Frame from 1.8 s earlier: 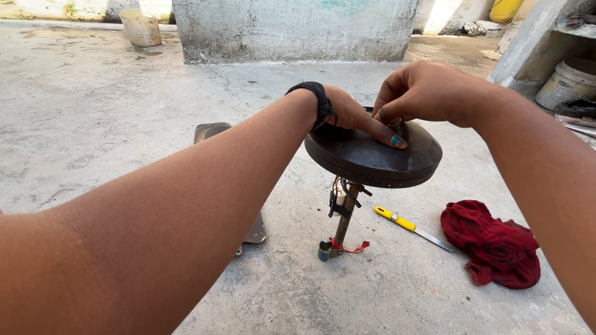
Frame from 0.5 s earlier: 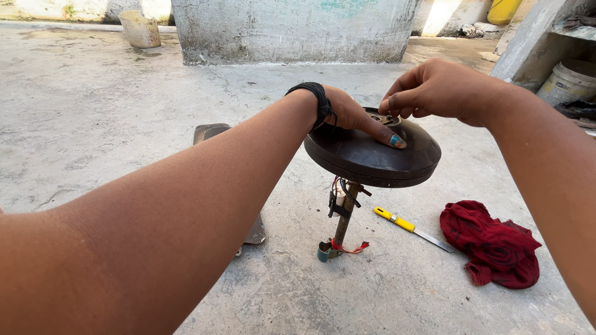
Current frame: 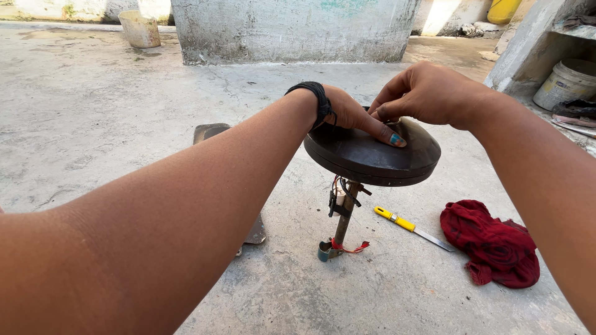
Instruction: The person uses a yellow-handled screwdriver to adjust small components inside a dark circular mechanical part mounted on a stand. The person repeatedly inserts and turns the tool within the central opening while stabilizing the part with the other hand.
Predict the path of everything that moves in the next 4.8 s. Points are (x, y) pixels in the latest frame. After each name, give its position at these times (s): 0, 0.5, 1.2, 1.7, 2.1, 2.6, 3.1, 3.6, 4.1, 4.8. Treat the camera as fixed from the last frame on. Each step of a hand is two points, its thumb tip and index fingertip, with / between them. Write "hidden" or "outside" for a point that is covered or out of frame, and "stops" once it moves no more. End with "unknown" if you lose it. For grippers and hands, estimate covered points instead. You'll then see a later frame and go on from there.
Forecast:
right hand: (381, 116)/(376, 112) (377, 115)/(384, 116) (378, 115)/(379, 111) (379, 113)/(368, 106) (377, 117)/(376, 111) (386, 99)/(381, 95) (379, 109)/(376, 102) (383, 111)/(373, 107) (385, 104)/(378, 101) (384, 115)/(372, 111)

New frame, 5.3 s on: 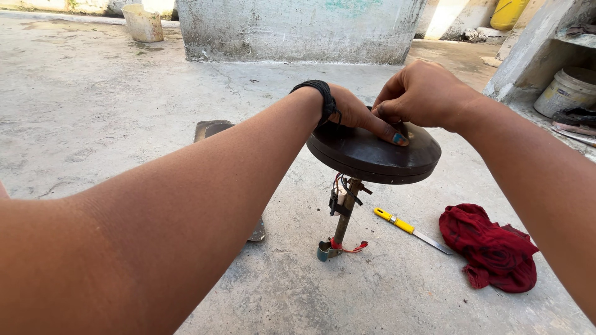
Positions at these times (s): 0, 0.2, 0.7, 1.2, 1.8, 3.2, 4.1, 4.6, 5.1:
small dark screw: hidden hidden hidden hidden hidden (409, 96) (403, 84) (394, 79) (386, 87)
left hand: (395, 145)/(361, 132) (395, 144)/(362, 133) (396, 146)/(365, 136) (393, 142)/(362, 132) (392, 139)/(361, 133) (397, 152)/(358, 120) (391, 125)/(363, 122) (392, 117)/(363, 109) (360, 95)/(361, 89)
right hand: (383, 110)/(382, 107) (382, 113)/(378, 106) (379, 112)/(377, 109) (384, 111)/(374, 109) (384, 111)/(373, 108) (415, 95)/(415, 87) (410, 80)/(409, 80) (400, 82)/(400, 78) (393, 89)/(390, 85)

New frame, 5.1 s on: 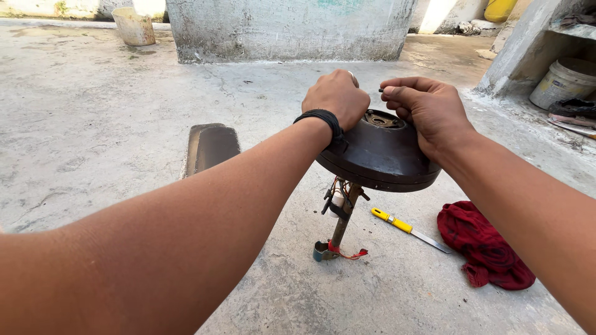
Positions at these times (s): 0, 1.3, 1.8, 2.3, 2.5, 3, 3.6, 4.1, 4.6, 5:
yellow-handled knife-like tool: (409, 229) (409, 229) (404, 238) (455, 91) (443, 73) (445, 80) (435, 81) (430, 77) (428, 77) (440, 85)
small dark screw: (381, 90) (398, 249) stops
left hand: (355, 96)/(356, 90) (395, 134)/(354, 122) (398, 135)/(357, 123) (402, 129)/(352, 125) (397, 126)/(352, 118) (398, 122)/(353, 117) (396, 122)/(356, 121) stops
right hand: (389, 90)/(385, 86) (406, 256)/(404, 255) (406, 248)/(406, 234) (457, 94)/(453, 89) (441, 66)/(432, 71) (408, 90)/(411, 95) (400, 94)/(405, 102) (403, 95)/(400, 93) (405, 92)/(399, 91) (398, 99)/(397, 100)

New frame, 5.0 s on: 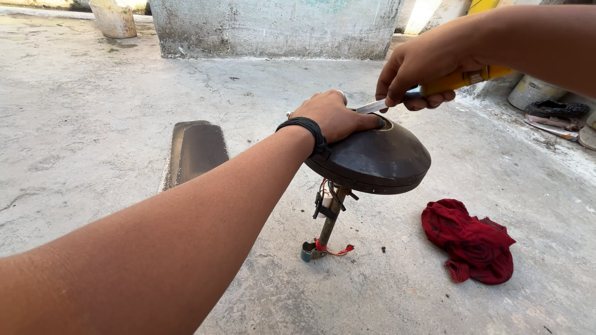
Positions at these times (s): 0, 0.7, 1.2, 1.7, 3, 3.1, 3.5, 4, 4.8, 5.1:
yellow-handled knife-like tool: (428, 88) (414, 55) (406, 54) (405, 55) (410, 50) (409, 52) (407, 54) (406, 55) (423, 92) (441, 87)
left hand: (383, 126)/(346, 123) (380, 128)/(346, 111) (384, 136)/(354, 116) (385, 135)/(356, 118) (380, 133)/(351, 111) (380, 134)/(352, 111) (380, 134)/(352, 110) (381, 135)/(354, 112) (381, 133)/(350, 119) (382, 133)/(353, 114)
right hand: (387, 101)/(386, 101) (386, 86)/(372, 84) (400, 97)/(380, 96) (403, 95)/(378, 96) (398, 94)/(376, 93) (398, 97)/(378, 95) (400, 99)/(376, 99) (400, 96)/(371, 97) (395, 104)/(392, 107) (402, 101)/(395, 102)

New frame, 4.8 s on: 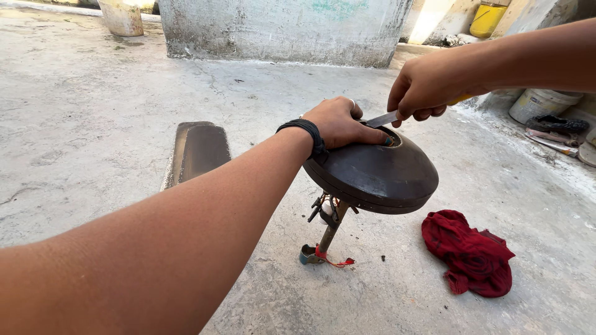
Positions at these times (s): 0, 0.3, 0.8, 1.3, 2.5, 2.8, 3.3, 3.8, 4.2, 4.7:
dark round fan motor with metal rod: (371, 170) (372, 172) (377, 179) (378, 181) (376, 175) stops
yellow-handled knife-like tool: (430, 106) (448, 102) (451, 87) (456, 87) (446, 70) (434, 69) (419, 66) (440, 89) (463, 102) (436, 65)
left hand: (388, 144)/(357, 129) (389, 145)/(359, 124) (396, 152)/(369, 121) (396, 154)/(369, 123) (394, 148)/(367, 120) (395, 150)/(369, 120) (394, 149)/(370, 120) (392, 149)/(366, 121) stops
right hand: (402, 116)/(398, 119) (409, 114)/(402, 115) (412, 110)/(403, 114) (418, 120)/(405, 116) (406, 100)/(404, 92) (412, 114)/(395, 111) (411, 108)/(388, 108) (406, 116)/(392, 114) (408, 108)/(413, 124) (415, 115)/(389, 111)

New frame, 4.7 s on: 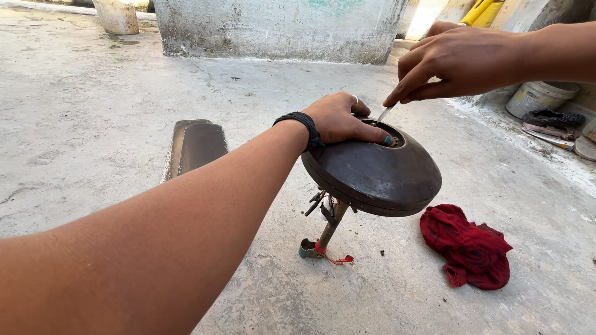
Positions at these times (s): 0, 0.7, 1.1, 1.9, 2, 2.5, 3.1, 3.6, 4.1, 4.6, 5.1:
dark round fan motor with metal rod: (372, 169) (372, 171) (370, 168) (379, 179) (377, 180) (379, 180) (378, 181) (371, 172) stops
yellow-handled knife-like tool: (432, 61) (412, 62) (452, 107) (441, 59) (432, 61) (418, 68) (411, 69) (462, 101) (448, 66) (417, 63) (417, 62)
left hand: (386, 142)/(362, 114) (387, 142)/(363, 114) (385, 143)/(360, 116) (392, 151)/(373, 123) (391, 152)/(375, 122) (392, 152)/(377, 122) (392, 153)/(377, 122) (387, 145)/(365, 117) stops
right hand: (411, 110)/(386, 107) (407, 105)/(375, 110) (393, 121)/(391, 121) (417, 106)/(400, 105) (419, 110)/(394, 111) (420, 116)/(384, 121) (418, 115)/(385, 118) (392, 122)/(396, 133) (398, 84)/(394, 81) (407, 111)/(373, 113) (406, 114)/(374, 114)

